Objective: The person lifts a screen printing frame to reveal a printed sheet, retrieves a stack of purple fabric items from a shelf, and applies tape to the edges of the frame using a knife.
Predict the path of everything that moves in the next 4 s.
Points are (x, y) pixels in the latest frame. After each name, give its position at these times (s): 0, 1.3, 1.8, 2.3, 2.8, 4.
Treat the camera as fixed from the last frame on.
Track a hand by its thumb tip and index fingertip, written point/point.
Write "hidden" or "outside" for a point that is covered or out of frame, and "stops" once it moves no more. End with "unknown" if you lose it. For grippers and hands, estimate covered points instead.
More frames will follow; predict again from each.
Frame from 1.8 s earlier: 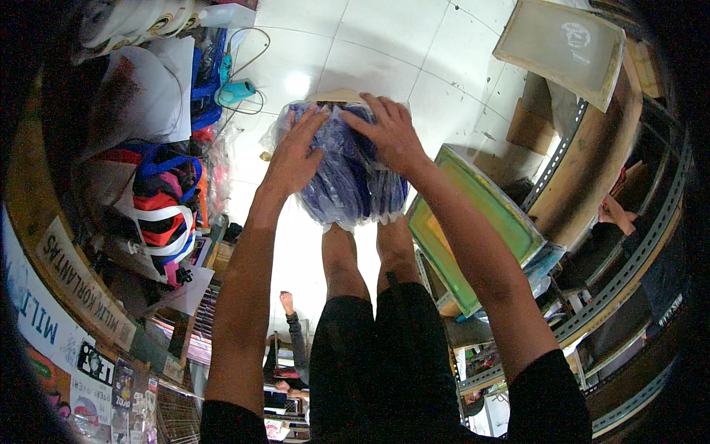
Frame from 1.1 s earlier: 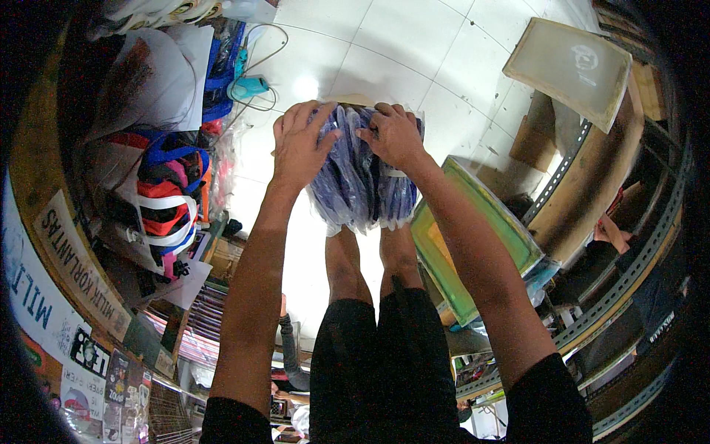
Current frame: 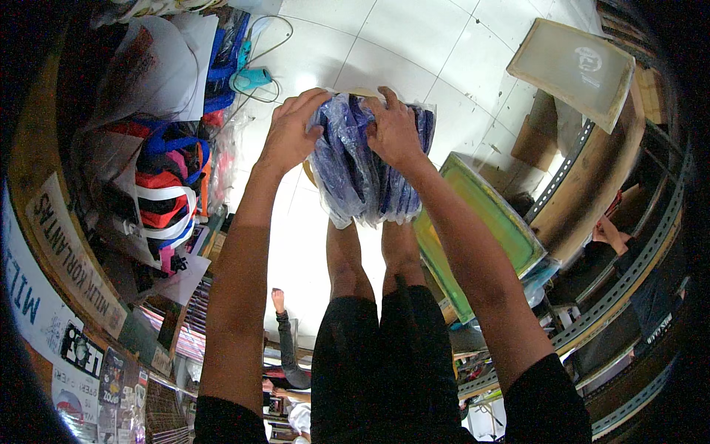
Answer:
left hand: (318, 130)/(328, 95) (307, 135)/(311, 133) (284, 136)/(290, 133) (360, 154)/(331, 136) (345, 156)/(319, 141) (341, 155)/(322, 141)
right hand: (370, 129)/(360, 99) (369, 127)/(359, 102) (372, 128)/(372, 109) (369, 127)/(368, 102) (428, 162)/(447, 146) (422, 161)/(424, 154)

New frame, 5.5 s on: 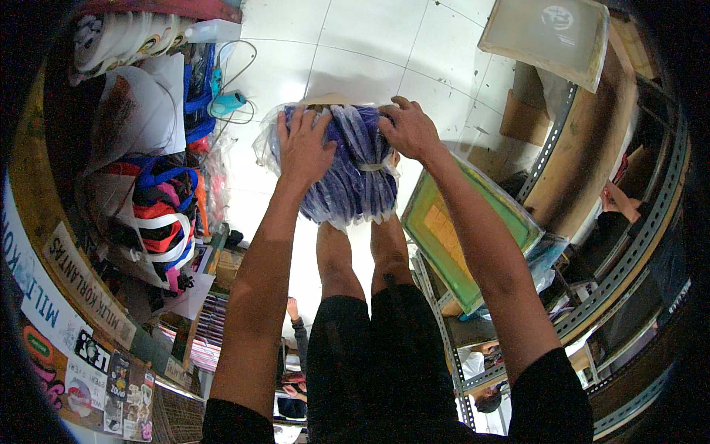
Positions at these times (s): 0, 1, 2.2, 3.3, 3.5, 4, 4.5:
clear plastic wrapper: hidden hidden hidden (305, 166) (304, 166) (305, 161) (310, 152)
paper bag of wrapped purple bundles: (336, 164) (335, 164) (341, 162) (346, 160) stops
left hand: (330, 143)/(327, 113) (303, 139)/(312, 111) (289, 143)/(291, 102) (303, 150)/(289, 136) (291, 149)/(288, 143) (304, 164)/(284, 162) (306, 182)/(302, 181)
right hand: (384, 127)/(383, 105) (360, 139)/(357, 101) (347, 141)/(311, 118) (331, 141)/(319, 111) (331, 140)/(323, 112) (335, 145)/(342, 115) (330, 173)/(338, 166)

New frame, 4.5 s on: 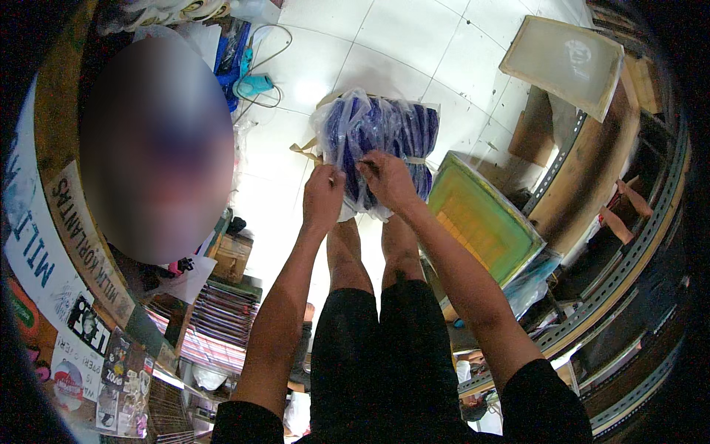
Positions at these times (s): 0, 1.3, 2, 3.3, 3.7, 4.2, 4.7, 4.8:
stack of purple fabric bags: (352, 150) (347, 152) (408, 214) (397, 172) (353, 197) (338, 209) (306, 190) (312, 190)
clear plastic wrapper: (344, 142) (336, 140) (371, 167) (349, 170) (311, 209) (321, 215) (294, 228) (298, 228)
left hand: (336, 171)/(331, 170) (323, 164)/(333, 158) (339, 191)/(345, 187) (322, 190)/(317, 187) (308, 225)/(303, 216) (327, 203)/(300, 196) (332, 201)/(317, 194) (329, 196)/(322, 193)
right hand: (363, 165)/(369, 160) (344, 169)/(355, 169) (418, 302)/(421, 285) (431, 208)/(432, 191) (389, 228)/(391, 212) (339, 271)/(330, 242) (323, 237)/(327, 211) (329, 241)/(333, 216)

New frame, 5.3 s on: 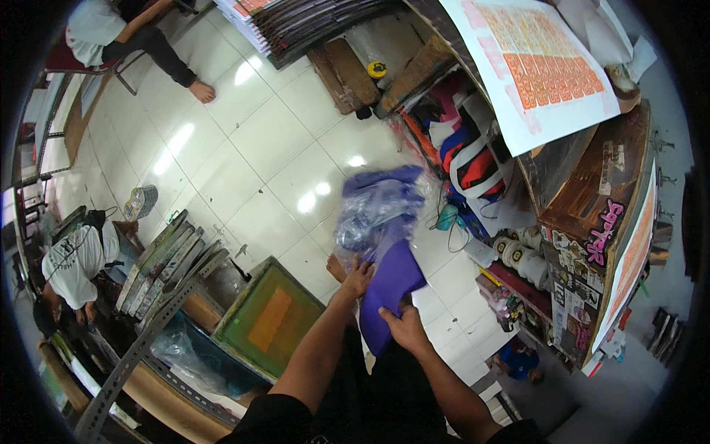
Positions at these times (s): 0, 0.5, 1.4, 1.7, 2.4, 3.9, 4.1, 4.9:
stack of purple fabric bags: (388, 283) (315, 264) (473, 262) (500, 247) (439, 351) (477, 374) (464, 374) (472, 366)
clear plastic wrapper: (375, 228) (320, 190) (224, 129) (204, 190) stops
white sheet with faded orange print: (538, 64) (538, 64) (538, 64) (538, 64) (530, 55) (592, 237) (586, 207) (602, 221)
left hand: (377, 279)/(374, 266) (291, 237)/(318, 230) (261, 125)/(265, 129) (315, 146)/(325, 155) (485, 81)/(479, 80) (673, 184)/(672, 179) (651, 151)/(651, 149) (655, 161)/(651, 153)
right hand: (382, 310)/(385, 303) (330, 320)/(319, 299) (504, 345)/(495, 326) (513, 336)/(499, 306) (440, 381)/(438, 377) (475, 384)/(470, 384) (460, 387)/(457, 386) (469, 382)/(466, 381)

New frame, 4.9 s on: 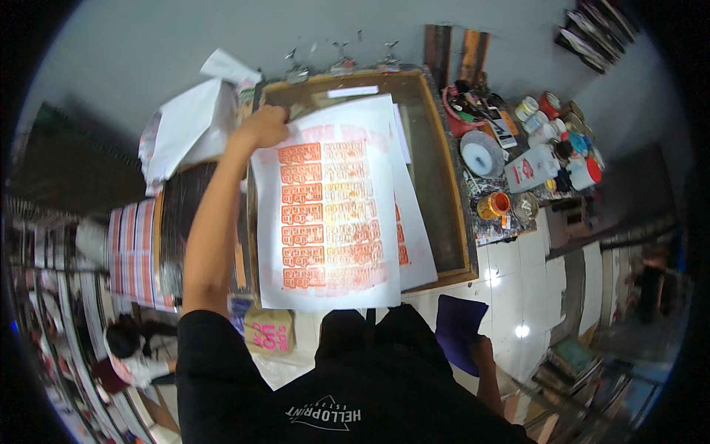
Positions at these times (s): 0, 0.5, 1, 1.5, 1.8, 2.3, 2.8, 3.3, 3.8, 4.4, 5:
stack of purple fabric bags: (459, 331) (480, 304) (481, 284) (485, 301) (482, 309) (455, 308) (418, 321) (336, 247) (322, 209) (311, 210) (319, 209)
white sheet with faded orange print: (327, 211) (260, 362) (348, 341) (370, 281) (387, 277) (387, 277) (387, 277) (387, 277) hidden hidden hidden
white sheet with bold orange print: (361, 211) (244, 337) (326, 335) (360, 277) (385, 273) (385, 273) hidden hidden hidden hidden hidden
left hand: (277, 133)/(282, 123) (249, 428)/(242, 419) (361, 376)/(351, 368) (393, 289)/(388, 287) (410, 309)/(405, 308) (355, 357)/(357, 351) (333, 358)/(345, 330) (278, 297)/(270, 269) (301, 280)/(285, 251) (334, 264)/(329, 239) (327, 227)/(329, 221)
right hand: (468, 344)/(471, 342) (493, 307)/(491, 303) (500, 284)/(501, 275) (506, 306)/(508, 300) (499, 316)/(500, 309) (474, 311)/(473, 303) (492, 335)/(483, 303) (414, 192)/(403, 154) (396, 221)/(393, 191) (391, 243)/(383, 234) (399, 240)/(400, 230)

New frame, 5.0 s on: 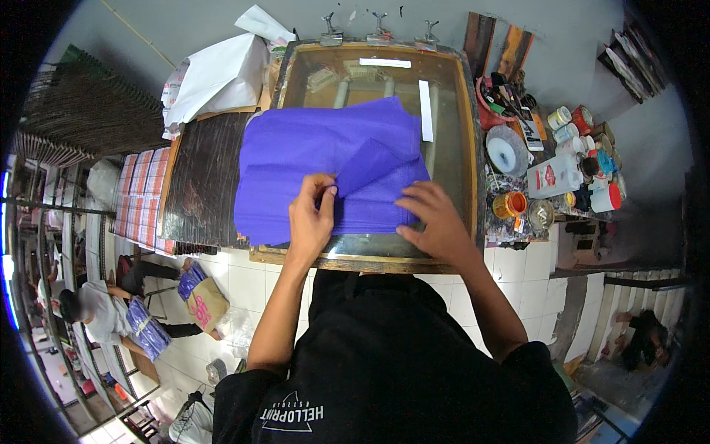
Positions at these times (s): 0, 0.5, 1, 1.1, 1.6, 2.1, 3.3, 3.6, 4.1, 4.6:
left hand: (337, 189)/(339, 184) (353, 190)/(349, 186) (357, 205)/(365, 193) (366, 213)/(367, 198) (357, 202)/(360, 192) (354, 194)/(361, 185) (363, 203)/(365, 193) (359, 198)/(362, 194) (358, 197)/(364, 184) (359, 194)/(361, 184)
right hand: (407, 216)/(410, 206) (410, 203)/(411, 189) (401, 222)/(400, 215) (399, 217)/(399, 211) (402, 220)/(401, 210) (402, 225)/(399, 213) (401, 207)/(405, 194) (404, 223)/(404, 212) (409, 225)/(407, 214) (411, 219)/(409, 197)

